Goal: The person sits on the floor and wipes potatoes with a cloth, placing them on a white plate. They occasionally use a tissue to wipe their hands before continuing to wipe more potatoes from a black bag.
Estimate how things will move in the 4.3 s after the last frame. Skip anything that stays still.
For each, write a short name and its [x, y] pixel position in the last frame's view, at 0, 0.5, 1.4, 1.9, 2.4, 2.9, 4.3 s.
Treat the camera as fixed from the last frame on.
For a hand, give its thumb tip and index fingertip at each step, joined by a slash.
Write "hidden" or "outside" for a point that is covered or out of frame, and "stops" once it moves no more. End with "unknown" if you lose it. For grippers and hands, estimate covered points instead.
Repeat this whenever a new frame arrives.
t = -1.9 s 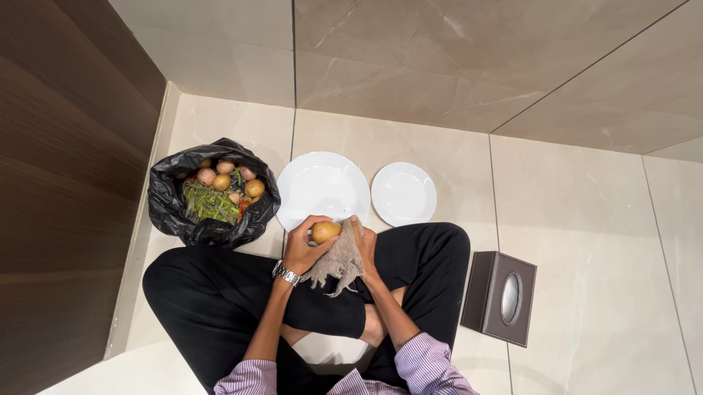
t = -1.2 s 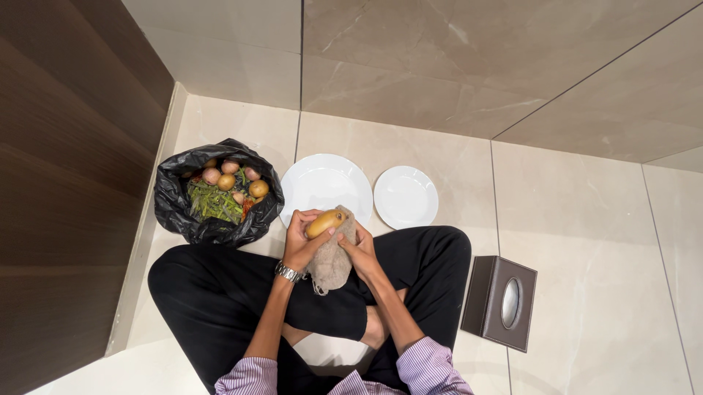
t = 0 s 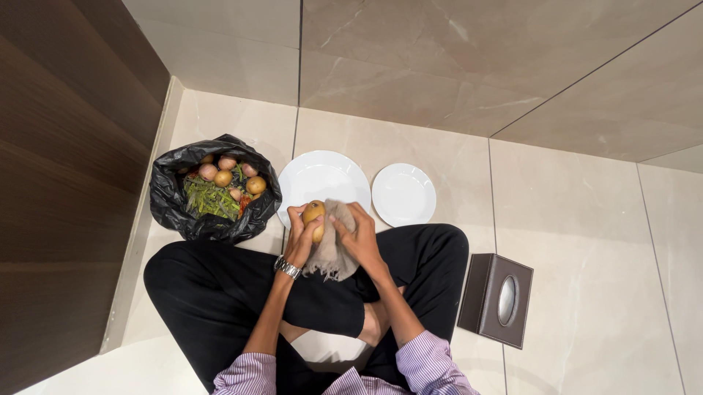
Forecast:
large oblong potato: [314, 219] [328, 214] [305, 208] [316, 212] [328, 216] [331, 217] [304, 212]
frayed beige cloth: [333, 244] [339, 257] [323, 248] [325, 248] [329, 251] [328, 257] [461, 176]
left hand: [318, 218]/[307, 211] [334, 225]/[342, 213] [310, 208]/[299, 201] [314, 212]/[304, 200] [330, 225]/[323, 202] [328, 223]/[324, 209] [320, 215]/[298, 202]
right hand: [331, 218]/[335, 207] [338, 227]/[338, 209] [318, 231]/[325, 205] [324, 236]/[335, 207] [340, 225]/[338, 209] [349, 223]/[330, 220] [496, 225]/[506, 221]

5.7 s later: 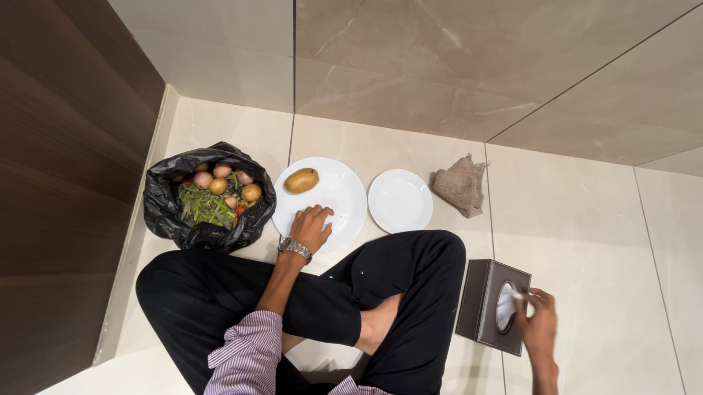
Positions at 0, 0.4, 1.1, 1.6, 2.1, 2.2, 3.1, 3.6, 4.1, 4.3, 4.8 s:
white paper tissue: [506, 303] [444, 208] [316, 259] [333, 219] [327, 239] [329, 244] [323, 257] [329, 246] [332, 250] [327, 254] [323, 243]
left hand: [329, 224]/[332, 214] [312, 219]/[308, 210] [302, 220]/[300, 203] [301, 209]/[299, 199] [309, 208]/[312, 212] [311, 212]/[314, 208] [309, 245]/[319, 229] [305, 232]/[314, 219] [300, 231]/[309, 221] [301, 232]/[309, 220] [297, 239]/[302, 225]
right hand: [519, 298]/[524, 295] [463, 218]/[487, 213] [322, 254]/[320, 247] [348, 239]/[326, 220] [348, 228]/[332, 225] [362, 222]/[338, 223] [361, 266]/[339, 255] [367, 235]/[362, 224] [392, 227]/[365, 226] [372, 230]/[350, 234] [356, 252]/[352, 248]

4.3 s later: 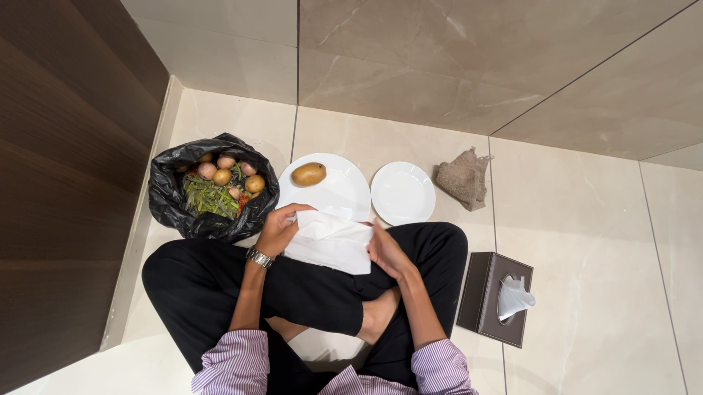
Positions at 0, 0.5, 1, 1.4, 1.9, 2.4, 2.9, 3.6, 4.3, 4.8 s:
white paper tissue: [331, 241] [327, 231] [337, 235] [334, 238] [340, 239] [341, 241] [341, 239] [399, 192] [402, 209] [394, 211]
small round yellow potato: [222, 177] [222, 177] [222, 177] [222, 177] [222, 177] [222, 177] [222, 177] [225, 173] [227, 170] [258, 177]
left hand: [305, 220]/[314, 209] [301, 227]/[307, 213] [330, 237]/[329, 230] [326, 230]/[322, 222] [326, 226]/[327, 223] [328, 230]/[328, 224] [335, 233]/[334, 224] [256, 174]/[250, 168] [230, 177]/[220, 161] [263, 180]/[253, 168]
right hand: [376, 220]/[354, 223] [360, 241]/[356, 237] [358, 228]/[356, 213] [344, 245]/[348, 234] [349, 237]/[353, 212] [346, 230]/[344, 231] [349, 229]/[351, 224] [398, 206]/[396, 182] [407, 215]/[414, 203] [400, 216]/[408, 199]

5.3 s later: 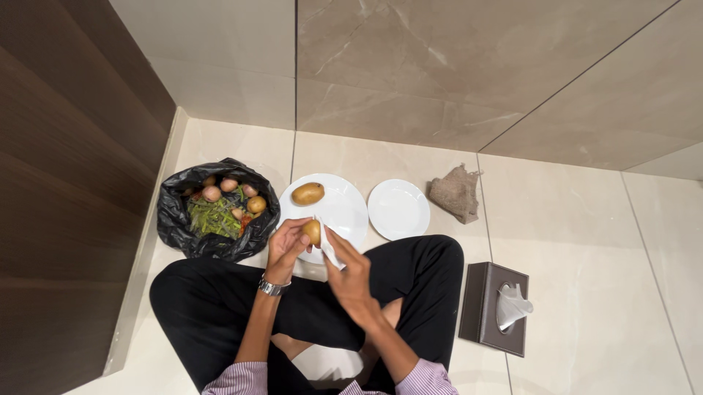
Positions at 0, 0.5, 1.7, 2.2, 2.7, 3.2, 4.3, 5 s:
frayed beige cloth: [455, 193] [455, 193] [455, 193] [461, 184] [367, 236] [361, 260] [339, 270] [345, 259]
white paper tissue: [331, 248] [313, 239] hidden hidden hidden hidden hidden hidden
small round yellow potato: [311, 232] hidden [244, 204] [284, 219] [325, 234] [345, 256] [330, 248] [332, 246]
left hand: [309, 237]/[310, 220] [309, 237]/[307, 224] [254, 209]/[240, 199] [255, 204]/[251, 196] [322, 239]/[324, 223] [351, 261]/[343, 241] [335, 254]/[331, 238] [333, 250]/[330, 252]
right hand: [327, 254]/[328, 228] [320, 255]/[314, 230] [499, 291]/[498, 292] [434, 200]/[446, 180] [382, 231]/[385, 231] [361, 265]/[354, 250] [346, 253]/[340, 244] [330, 268]/[333, 246]

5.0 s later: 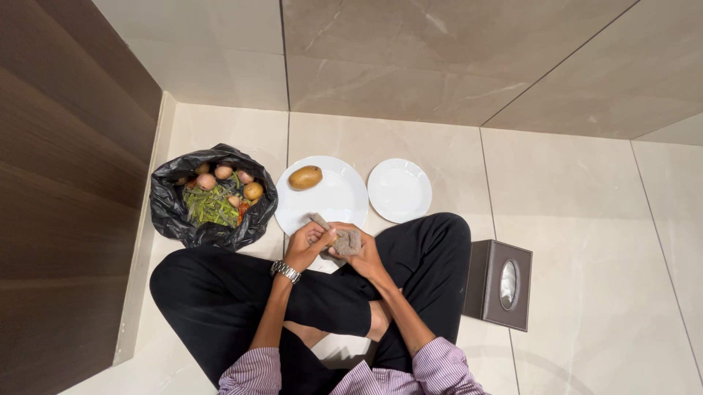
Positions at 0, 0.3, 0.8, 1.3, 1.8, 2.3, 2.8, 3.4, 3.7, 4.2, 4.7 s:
frayed beige cloth: [343, 241] [346, 239] [333, 238] [334, 237] [331, 228] [336, 231] [340, 244] [342, 255] [339, 262] stops
left hand: [332, 233]/[329, 235] [334, 234]/[330, 234] [335, 234]/[329, 214] [326, 232]/[321, 232] [324, 230]/[321, 234] [331, 231]/[326, 228] [335, 236]/[326, 224] [337, 237]/[326, 233] [331, 233]/[323, 238] [337, 237]/[330, 230] [338, 245]/[337, 227]
right hand: [330, 251]/[332, 228] [335, 244]/[343, 234] [343, 244]/[337, 219] [331, 247]/[333, 230] [331, 249]/[337, 238] [331, 246]/[336, 220] [359, 223]/[342, 218] [342, 239]/[337, 228] [335, 248]/[331, 234] [343, 239]/[337, 228] [344, 238]/[334, 230]

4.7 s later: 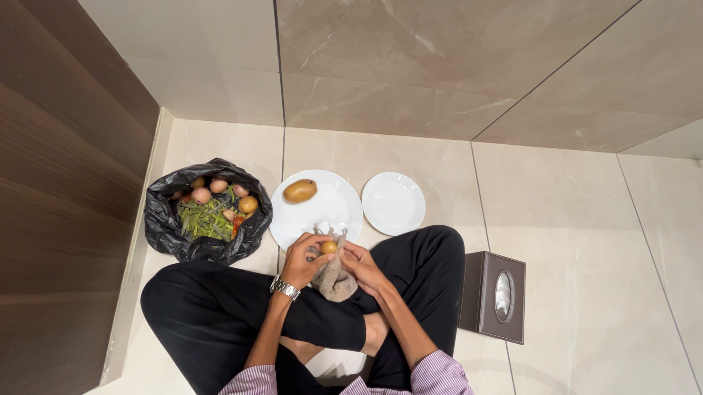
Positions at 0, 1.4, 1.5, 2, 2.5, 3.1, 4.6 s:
left hand: [334, 256]/[333, 239] [326, 249]/[324, 237] [326, 250]/[326, 241] [327, 247]/[330, 243] [320, 235]/[318, 241] [329, 245]/[327, 244] [325, 240]/[323, 238]

